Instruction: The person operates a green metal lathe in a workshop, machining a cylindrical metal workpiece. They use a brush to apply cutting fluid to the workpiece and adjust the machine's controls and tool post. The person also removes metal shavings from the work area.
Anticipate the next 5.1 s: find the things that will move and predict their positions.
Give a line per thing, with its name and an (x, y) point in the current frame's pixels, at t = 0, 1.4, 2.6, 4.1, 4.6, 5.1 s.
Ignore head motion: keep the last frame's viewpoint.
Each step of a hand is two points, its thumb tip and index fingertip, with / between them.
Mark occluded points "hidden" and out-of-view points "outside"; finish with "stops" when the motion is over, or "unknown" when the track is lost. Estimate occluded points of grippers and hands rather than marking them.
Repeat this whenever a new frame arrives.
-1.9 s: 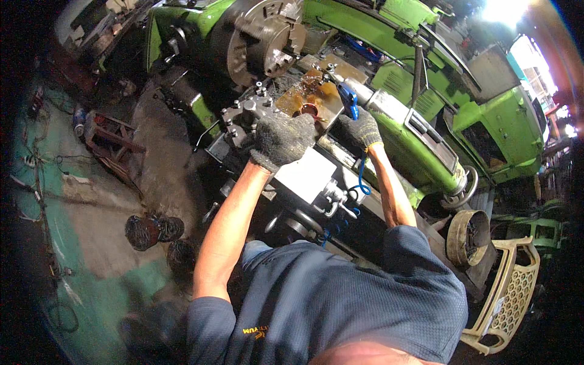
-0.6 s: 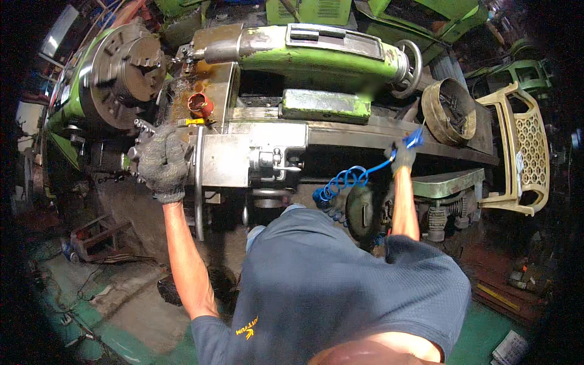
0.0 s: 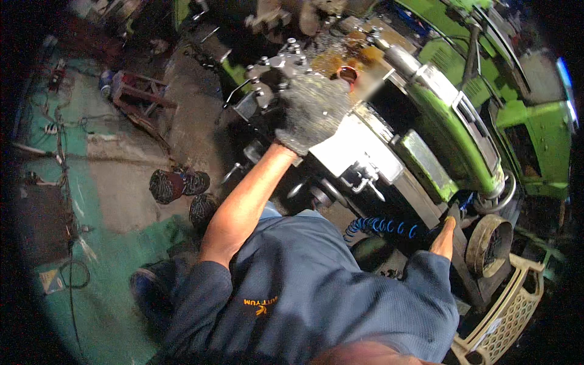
T-handle chuck key: hidden (209, 35) (209, 35) hidden (208, 48) outside
steel extension pipe: (293, 144) (293, 144) (293, 144) (293, 144) (293, 147) (323, 145)
round lathe chuck: (287, 11) (287, 11) (287, 11) outside outside outside
left hand: (343, 98)/(339, 94) (235, 89)/(233, 93) (215, 43)/(217, 38) (221, 33)/(220, 29) (213, 51)/(216, 47) outside
right hand: (455, 203)/(457, 212) (358, 131)/(360, 125) (312, 74)/(327, 61) (232, 5)/outside (268, 163)/(284, 170) (291, 158)/(296, 169)

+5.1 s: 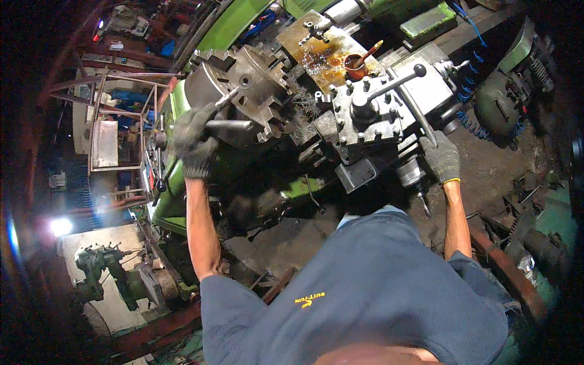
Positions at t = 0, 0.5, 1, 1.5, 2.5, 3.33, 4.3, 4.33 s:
T-handle chuck key: (210, 119) (226, 100) (227, 80) (227, 36) (229, 26) (217, 53) (213, 64) (209, 68)
steel extension pipe: (413, 108) (450, 146) (421, 139) (307, 88) (256, 60) (329, 3) (409, 101) (408, 101)
round lathe chuck: (237, 96) (237, 96) (248, 96) (263, 92) (250, 95) stops
left hand: (215, 126)/(213, 106) (237, 94)/(240, 82) (231, 68)/(233, 57) (235, 34)/(235, 29) (235, 26)/(238, 22) (235, 43)/(232, 42) (221, 55)/(215, 53) (222, 52)/(215, 50)
right hand: (424, 139)/(432, 139) (459, 177)/(460, 181) (438, 175)/(446, 166) (349, 135)/(362, 134) (316, 74)/(345, 69) (375, 1)/outside (419, 127)/(431, 131) (419, 126)/(431, 130)

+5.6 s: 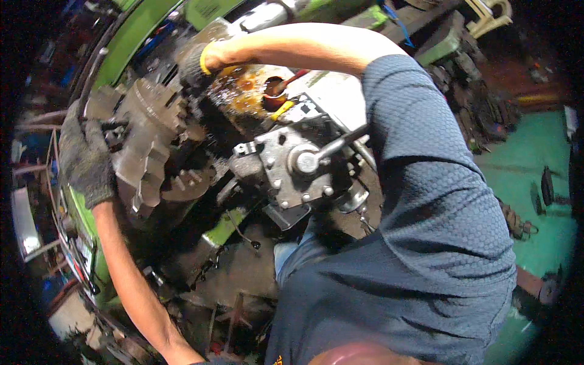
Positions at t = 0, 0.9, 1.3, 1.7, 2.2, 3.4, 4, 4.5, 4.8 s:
T-handle chuck key: (86, 114) (97, 126) (92, 103) (93, 93) (81, 118) (83, 124) (82, 115) (88, 103) (90, 93)
small cylindrical metal workpiece: (179, 84) (195, 78) (323, 8) (425, 176) (444, 41) hidden hidden hidden hidden
small cylindrical metal workpiece: hidden hidden hidden hidden hidden outside outside (366, 44) (350, 22)
left hand: (87, 121)/(77, 102) (96, 113)/(84, 95) (98, 104)/(86, 88) (103, 92)/(92, 76) (83, 113)/(73, 105) (80, 126)/(68, 119) (82, 120)/(71, 108) (88, 112)/(76, 102) (97, 94)/(87, 89)
right hand: (197, 91)/(193, 83) (207, 70)/(203, 63) (330, 27)/(341, 18) (431, 162)/(427, 171) (451, 41)/(442, 41) outside outside (373, 37)/(371, 40) (343, 30)/(333, 21)

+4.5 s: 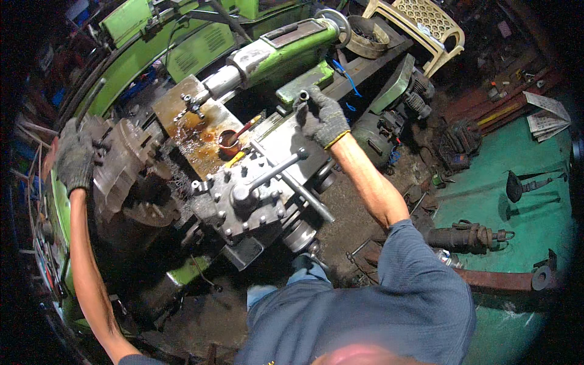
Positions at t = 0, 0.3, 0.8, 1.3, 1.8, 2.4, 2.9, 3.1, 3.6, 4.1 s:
T-handle chuck key: (82, 126) (87, 117) (86, 118) (86, 118) (85, 118) (86, 119) (86, 117) (97, 106) (74, 146) (92, 112)
small cylindrical metal workpiece: (304, 97) (285, 79) (163, 114) (160, 128) (166, 134) (157, 137) (159, 133) (160, 132) (156, 137) (161, 131)
left hand: (81, 134)/(73, 121) (92, 120)/(84, 113) (94, 121)/(86, 113) (94, 122)/(86, 113) (91, 121)/(83, 114) (91, 124)/(81, 115) (106, 101)/(98, 80) (123, 84)/(119, 71) (97, 139)/(101, 135) (130, 75)/(122, 76)
right hand: (310, 89)/(307, 93) (278, 86)/(273, 80) (175, 125)/(160, 118) (170, 136)/(157, 126) (182, 131)/(175, 123) (172, 136)/(167, 131) (174, 140)/(165, 133) (170, 138)/(168, 130) (166, 139)/(162, 137) (169, 133)/(164, 131)

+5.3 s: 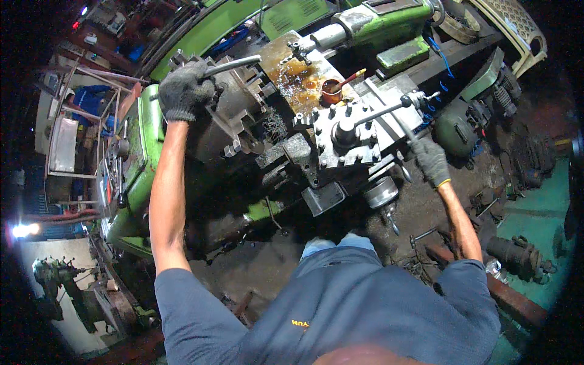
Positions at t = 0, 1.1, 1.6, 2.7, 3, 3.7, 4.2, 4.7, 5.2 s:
T-handle chuck key: (203, 73) (193, 75) (195, 66) (211, 53) (198, 63) (198, 74) (200, 79) (202, 83) (203, 87)
steel extension pipe: (394, 114) (326, 59) (312, 49) (300, 122) (313, 44) hidden hidden hidden (303, 15)
round lathe chuck: (228, 109) (228, 109) (228, 109) (216, 116) (212, 122) (226, 110) stops
left hand: (206, 78)/(203, 72) (214, 74)/(212, 64) (214, 62)/(211, 59) (219, 69)/(220, 61) (205, 67)/(202, 57) (201, 84)/(190, 77) (178, 69)/(171, 67) (174, 65)/(171, 66) (214, 87)/(206, 73)
right hand: (414, 147)/(414, 145) (371, 66)/(377, 66) (358, 62)/(368, 59) (344, 160)/(368, 157) (384, 52)/(398, 43) outside outside unknown

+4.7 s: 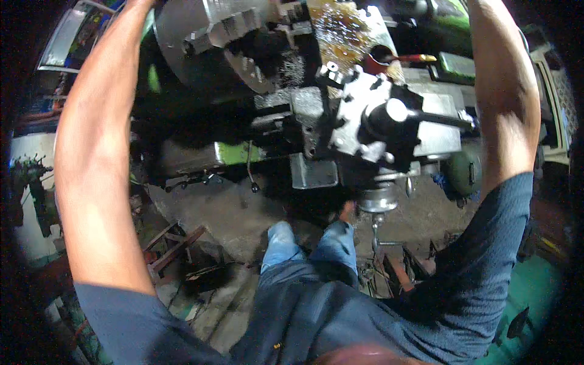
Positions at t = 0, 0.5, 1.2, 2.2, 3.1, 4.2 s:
T-handle chuck key: outside outside (175, 163) (164, 157) (144, 159) (144, 159)
steel extension pipe: hidden outside (434, 216) (434, 178) (431, 183) (431, 183)
left hand: outside outside (192, 160)/(190, 153) (174, 165)/(168, 157) (118, 44)/(113, 35) (243, 175)/(240, 171)

